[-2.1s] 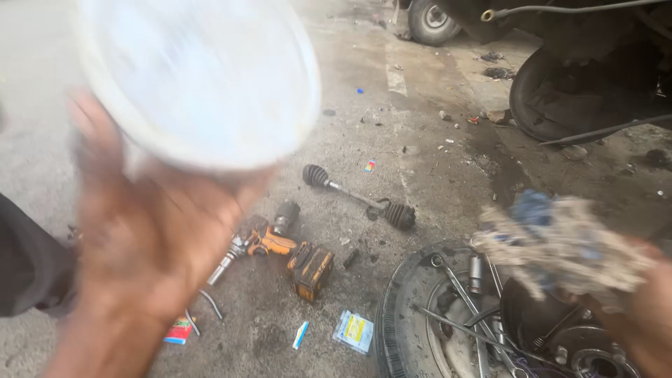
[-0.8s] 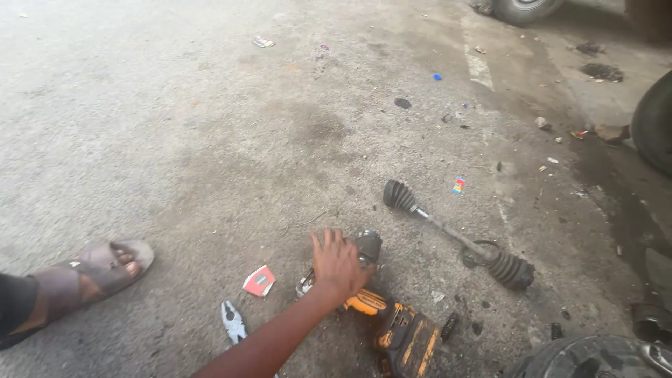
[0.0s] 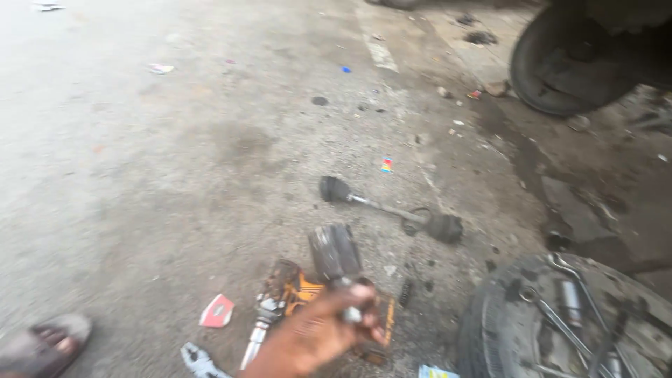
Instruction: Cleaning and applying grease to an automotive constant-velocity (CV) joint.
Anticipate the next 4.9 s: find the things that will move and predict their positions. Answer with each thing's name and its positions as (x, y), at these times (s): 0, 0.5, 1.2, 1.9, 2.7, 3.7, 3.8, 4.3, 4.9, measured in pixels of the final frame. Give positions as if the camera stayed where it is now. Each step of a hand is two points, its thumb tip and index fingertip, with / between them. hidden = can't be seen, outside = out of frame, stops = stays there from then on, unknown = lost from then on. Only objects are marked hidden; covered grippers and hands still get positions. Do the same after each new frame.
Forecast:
beige and blue rag: hidden (595, 196) (522, 240) (482, 227) (441, 304) hidden hidden (509, 324) (573, 305)
CV joint housing with short stub: (337, 262) (412, 238) (470, 257) (485, 228) (423, 332) outside outside (482, 271) (500, 293)
left hand: (358, 293)/(363, 280) (459, 295)/(444, 294) (484, 284)/(464, 272) (501, 293)/(475, 257) (401, 336)/(392, 320) (418, 366)/(416, 360) (432, 361)/(430, 360) (454, 295)/(447, 269) (495, 333)/(470, 301)

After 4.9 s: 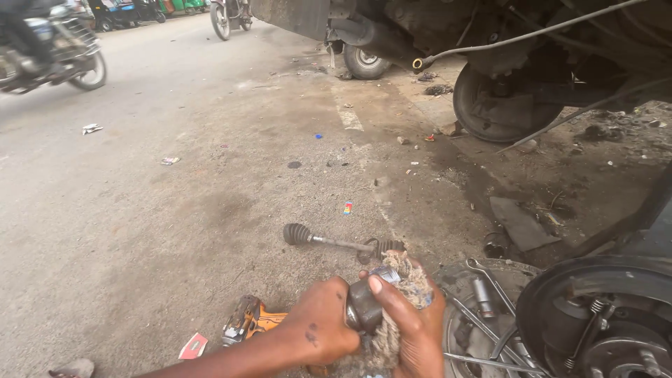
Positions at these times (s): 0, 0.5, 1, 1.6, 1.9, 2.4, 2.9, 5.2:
beige and blue rag: (401, 299) (426, 285) (449, 296) (415, 272) (449, 303) (391, 300) hidden hidden
CV joint housing with short stub: (368, 301) (380, 305) (387, 308) (381, 324) (374, 315) (354, 284) hidden (341, 209)
left hand: (356, 336)/(344, 312) (363, 354)/(368, 322) (369, 344)/(367, 300) (356, 340)/(387, 307) (353, 319)/(377, 298) (333, 287)/(348, 265) (375, 278)/(378, 270) (329, 213)/(328, 182)
right hand: (379, 277)/(392, 254) (400, 294)/(408, 244) (421, 323)/(420, 264) (416, 285)/(424, 253) (450, 296)/(464, 274) (394, 313)/(397, 288) (361, 258)/(370, 265) unknown

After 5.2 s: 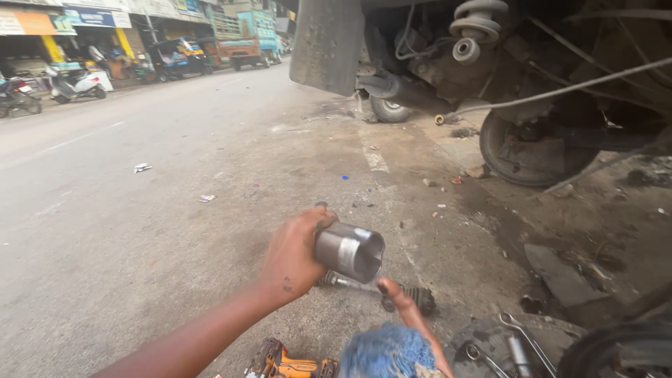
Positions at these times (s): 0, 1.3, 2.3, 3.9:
beige and blue rag: hidden (422, 314) (419, 323) (448, 357)
CV joint housing with short stub: (349, 251) (390, 291) (386, 306) (373, 361)
left hand: (337, 254)/(336, 223) (373, 341)/(367, 325) (363, 349)/(356, 328) outside/(342, 368)

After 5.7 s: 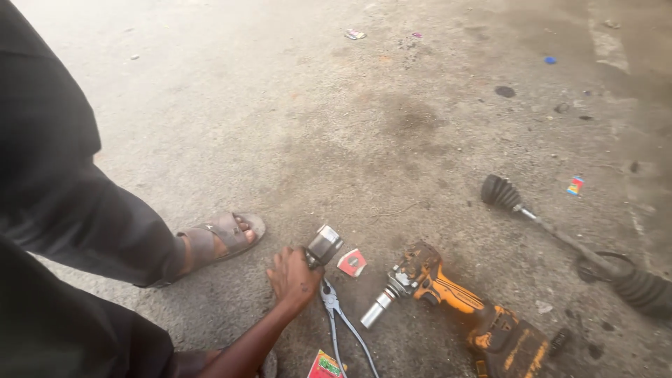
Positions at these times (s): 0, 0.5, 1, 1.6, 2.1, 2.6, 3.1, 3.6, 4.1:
beige and blue rag: hidden hidden (470, 370) (520, 246) (497, 246) (504, 253) (465, 306) outside outside
CV joint housing with short stub: (322, 247) (310, 249) (309, 261) stops
left hand: (320, 273)/(304, 259) (311, 263)/(298, 247) (487, 370)/(483, 348) (518, 264)/(525, 246) (494, 261)/(505, 241) (501, 268)/(508, 245) (470, 310)/(467, 292) outside outside

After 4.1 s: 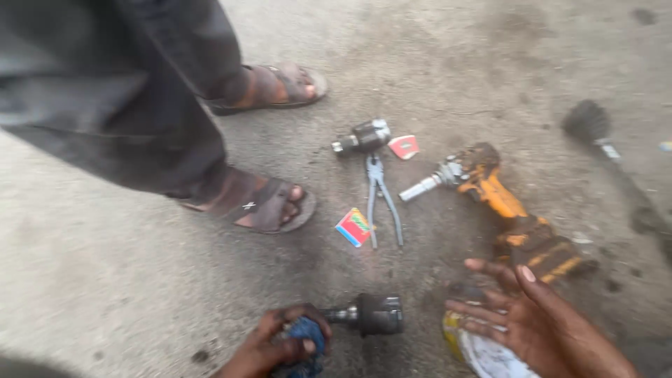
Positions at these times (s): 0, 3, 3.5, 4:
beige and blue rag: (301, 347) (303, 279) (352, 281) (361, 296)
dark CV joint housing with long splined shaft: (370, 314) (370, 314) (378, 286) (387, 301)
flat-blade screwdriver: hidden hidden (454, 299) (432, 305)
left hand: (312, 353)/(322, 343) (309, 295)/(316, 265) (365, 299)/(356, 276) (365, 312)/(367, 285)

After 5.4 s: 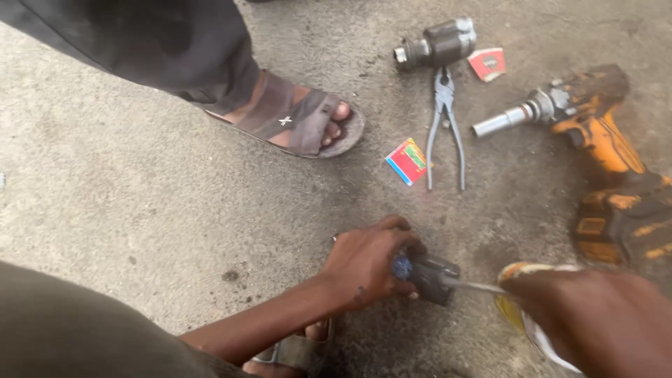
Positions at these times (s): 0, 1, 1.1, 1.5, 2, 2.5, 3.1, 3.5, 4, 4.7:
beige and blue rag: (402, 267) (399, 262) (399, 271) (392, 283) (378, 290) (377, 290) (379, 287) (381, 289) (377, 288) (377, 298)
dark CV joint housing with long splined shaft: (429, 277) (431, 271) (432, 269) (423, 288) (411, 299) (413, 298) (414, 298) (416, 300) (413, 300) (413, 307)
flat-blade screwdriver: (487, 288) (495, 272) (509, 272) (482, 309) (460, 313) (470, 337) (461, 319) (447, 314) (436, 310) (453, 312)
left hand: (410, 298)/(414, 259) (415, 295)/(421, 220) (411, 297)/(424, 228) (407, 310)/(407, 255) (393, 310)/(396, 259) (406, 312)/(395, 257) (406, 311)/(400, 258) (407, 313)/(398, 256) (409, 312)/(396, 255) (404, 321)/(395, 263)
right hand: (522, 307)/(508, 290) (535, 300)/(522, 285) (552, 302)/(544, 290) (515, 332)/(508, 317) (493, 338)/(492, 320) (509, 364)/(509, 347) (494, 349)/(495, 333) (476, 335)/(477, 325) (454, 330)/(457, 325) (473, 332)/(478, 334)

